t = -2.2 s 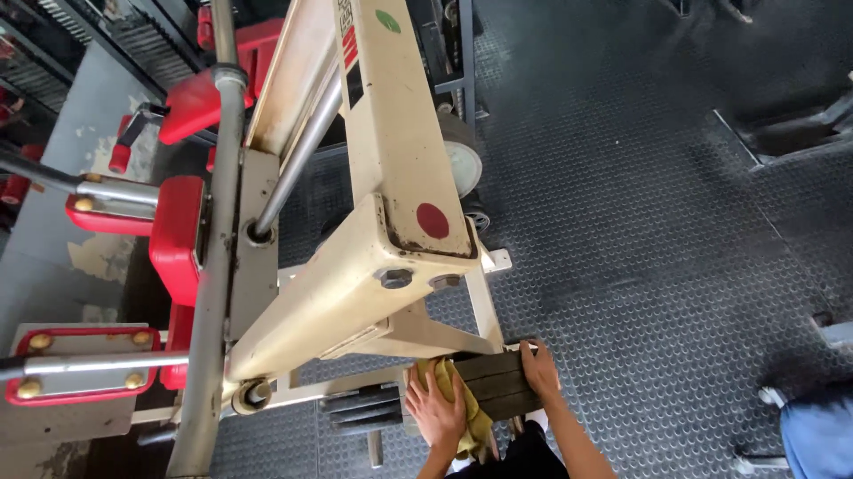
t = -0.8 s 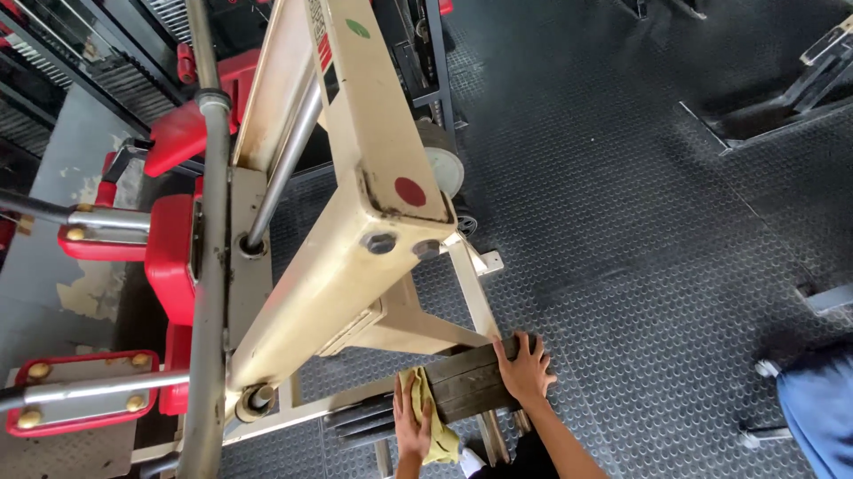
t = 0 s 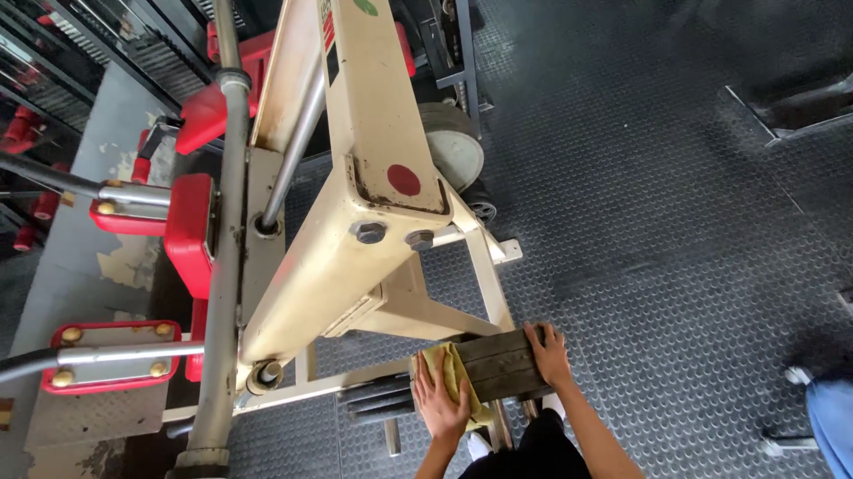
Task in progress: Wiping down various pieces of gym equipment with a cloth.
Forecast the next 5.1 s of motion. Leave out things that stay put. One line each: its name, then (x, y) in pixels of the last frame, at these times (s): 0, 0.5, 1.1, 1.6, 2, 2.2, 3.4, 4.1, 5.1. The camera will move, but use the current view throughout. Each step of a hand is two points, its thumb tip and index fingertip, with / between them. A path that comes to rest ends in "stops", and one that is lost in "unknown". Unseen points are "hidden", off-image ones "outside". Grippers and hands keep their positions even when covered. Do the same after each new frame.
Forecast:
yellow cloth: (453, 385) (456, 380) (456, 381) (455, 384) (430, 402) (433, 402) (416, 404) (410, 393) (405, 373)
stack of large grey weight plates: (488, 369) (482, 371) (476, 373) (474, 372) (470, 372) (470, 380) (455, 373) (462, 373) (468, 370)
left hand: (465, 381)/(440, 352) (473, 379)/(447, 350) (470, 379)/(444, 350) (469, 380)/(445, 352) (435, 393)/(414, 366) (439, 394)/(416, 367) (416, 386)/(399, 365) (415, 381)/(400, 358) (411, 361)/(397, 339)
right hand: (528, 331)/(534, 326) (530, 331)/(528, 331) (474, 345)/(477, 329) (466, 349)/(477, 338) (468, 353)/(479, 341) (473, 357)/(483, 344) (501, 334)/(512, 337) (502, 328)/(517, 331) (508, 329)/(509, 327)

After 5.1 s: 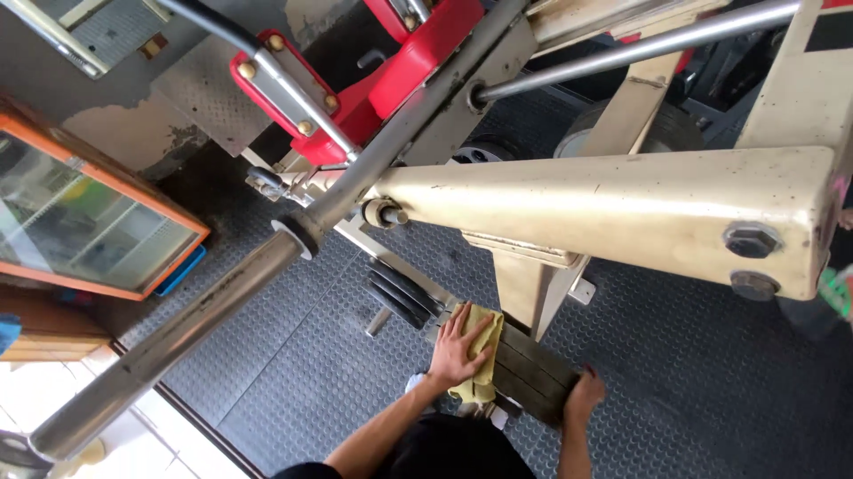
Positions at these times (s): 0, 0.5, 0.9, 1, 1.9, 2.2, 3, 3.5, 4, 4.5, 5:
yellow cloth: (480, 353) (474, 359) (460, 357) (455, 357) (453, 349) (443, 347) (492, 356) (490, 355) (495, 372) (516, 380) (496, 369)
stack of large grey weight plates: (517, 367) (506, 366) (520, 373) (520, 376) (521, 381) (512, 384) (527, 365) (529, 365) (524, 381) (507, 394) (507, 394)
left hand: (493, 350)/(493, 316) (486, 349)/(485, 315) (474, 332)/(475, 307) (471, 332)/(473, 307) (467, 312)/(469, 312) (457, 311)/(459, 304) (509, 346)/(509, 312) (507, 351)/(509, 316) (516, 386)/(525, 350) (542, 399)/(558, 377) (510, 386)/(530, 382)
right hand: (584, 374)/(584, 370) (520, 359)/(542, 350) (585, 363)/(578, 391) (585, 372)/(585, 393) (584, 379)/(573, 380) (587, 395)/(591, 384) (557, 345)/(567, 365) (578, 358)/(576, 361) (586, 374)/(593, 371) (566, 392)/(582, 376) (561, 377)/(580, 362)

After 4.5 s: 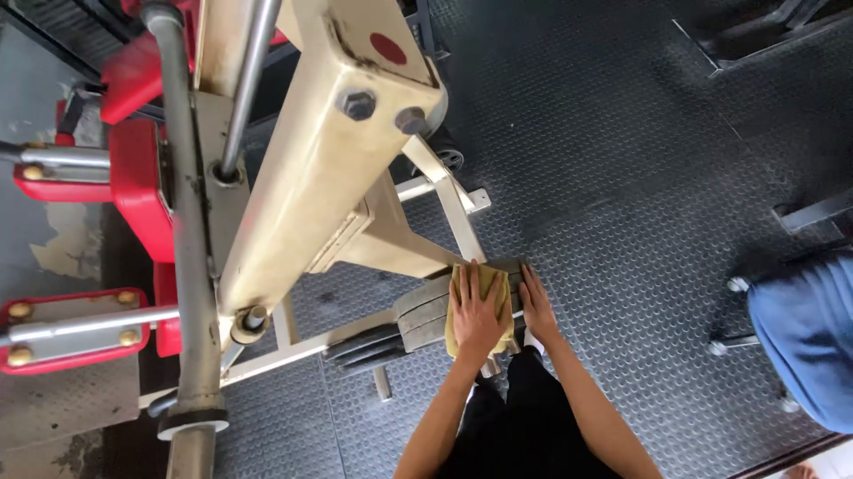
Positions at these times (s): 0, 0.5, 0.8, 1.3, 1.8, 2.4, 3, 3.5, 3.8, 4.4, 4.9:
yellow cloth: (480, 309) (460, 316) (482, 333) (447, 373) (368, 392) (289, 371) (286, 471) (288, 418) outside (311, 466) outside
left hand: (508, 302)/(502, 276) (481, 317)/(489, 299) (469, 312)/(464, 290) (404, 361)/(426, 351) (370, 470)/(350, 421) outside outside outside outside outside outside/(233, 471)
right hand: (522, 284)/(521, 263) (512, 279)/(514, 258) (497, 310)/(498, 276) (462, 350)/(436, 349) (388, 371)/(379, 346) (267, 348)/(268, 353) outside/(292, 465) (274, 417)/(251, 422) outside (318, 474)/(304, 463) outside/(300, 441)

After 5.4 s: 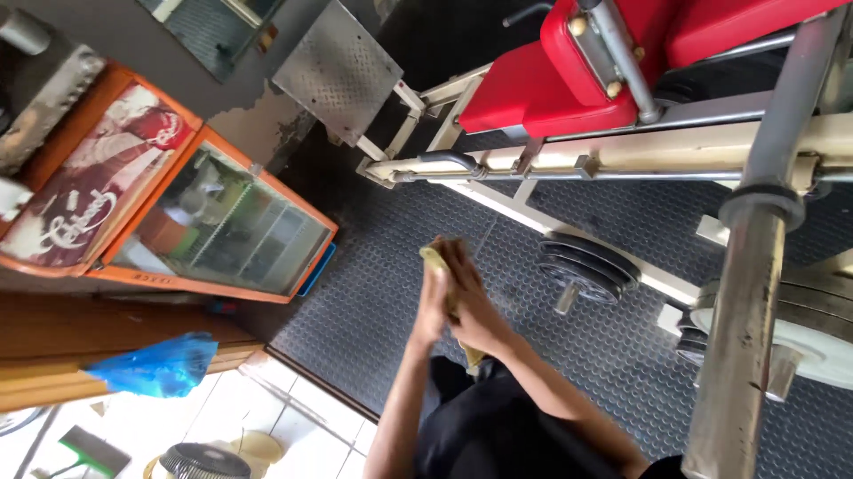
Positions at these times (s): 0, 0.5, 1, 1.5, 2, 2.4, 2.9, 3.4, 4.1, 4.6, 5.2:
yellow cloth: (446, 295) (430, 320) (493, 275) (614, 49) (544, 29) (605, 49) (588, 66) (596, 57) (583, 64) (591, 83) (592, 52)
black handle arm with red shoulder pad: (594, 16) (594, 16) (594, 16) (594, 16) (594, 16) outside outside outside outside outside outside
left hand: (441, 267)/(439, 241) (426, 290)/(440, 286) (498, 274)/(507, 278) (516, 131)/(532, 124) outside (513, 10)/outside (504, 5)/outside outside/(505, 22) outside outside outside
right hand: (453, 316)/(441, 259) (426, 355)/(421, 288) (486, 288)/(485, 251) (585, 74)/(651, 4) (543, 32)/(557, 1) (595, 67)/(623, 23) (588, 71)/(598, 41) (574, 60)/(618, 27) (564, 67)/(607, 68) (599, 82)/(625, 71) (587, 69)/(627, 30)

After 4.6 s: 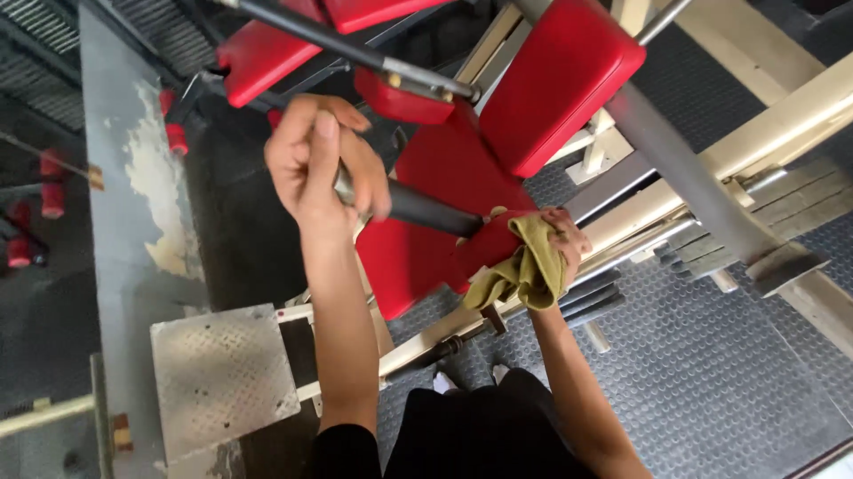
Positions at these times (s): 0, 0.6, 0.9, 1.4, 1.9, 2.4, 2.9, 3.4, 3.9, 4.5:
yellow cloth: (522, 266) (500, 242) (469, 231) (470, 253) (469, 247) (473, 233) (501, 226) (506, 237) (513, 229) (456, 183)
black handle arm with red shoulder pad: (469, 226) (476, 207) (465, 203) (451, 220) (372, 166) stops
left hand: (318, 116)/(360, 122) (292, 69)/(337, 70) (288, 71)/(336, 80) (364, 143)/(299, 127) (492, 261)/(497, 244) (488, 255)/(492, 230) (481, 253)/(484, 213) (498, 274)/(495, 246) (507, 256)/(506, 216) (436, 182)/(428, 142)
right hand: (529, 261)/(547, 239) (504, 256)/(520, 209) (439, 260)/(453, 218) (454, 284)/(456, 246) (449, 271)/(458, 243) (460, 265)/(461, 230) (457, 243)/(446, 235) (550, 197)/(566, 165) (506, 226)/(533, 180) (436, 186)/(449, 186)

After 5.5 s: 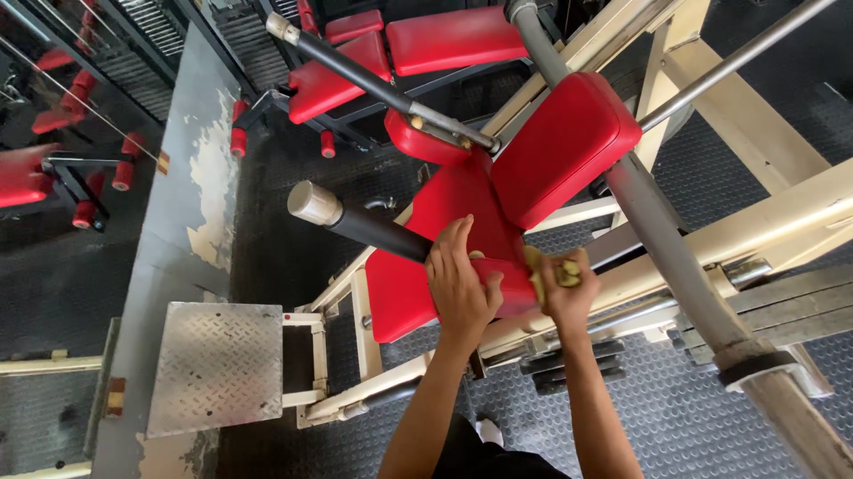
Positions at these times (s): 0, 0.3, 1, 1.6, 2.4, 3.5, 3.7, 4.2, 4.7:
yellow cloth: (550, 273) (546, 267) (562, 298) (522, 321) (512, 282) (507, 285) (536, 295) (532, 321) (454, 346)
left hand: (505, 281)/(469, 215) (506, 281)/(475, 213) (511, 276)/(502, 244) (511, 254)/(509, 250) (483, 270)/(495, 256) (473, 268)/(490, 257) (474, 267)/(494, 264) (476, 276)/(497, 275) (462, 373)/(437, 345)
right hand: (540, 257)/(551, 266) (537, 254)/(548, 263) (576, 290)/(567, 293) (552, 308)/(528, 298) (517, 263)/(519, 255) (508, 283)/(518, 281) (539, 288)/(543, 291) (559, 308)/(554, 307) (470, 355)/(463, 340)

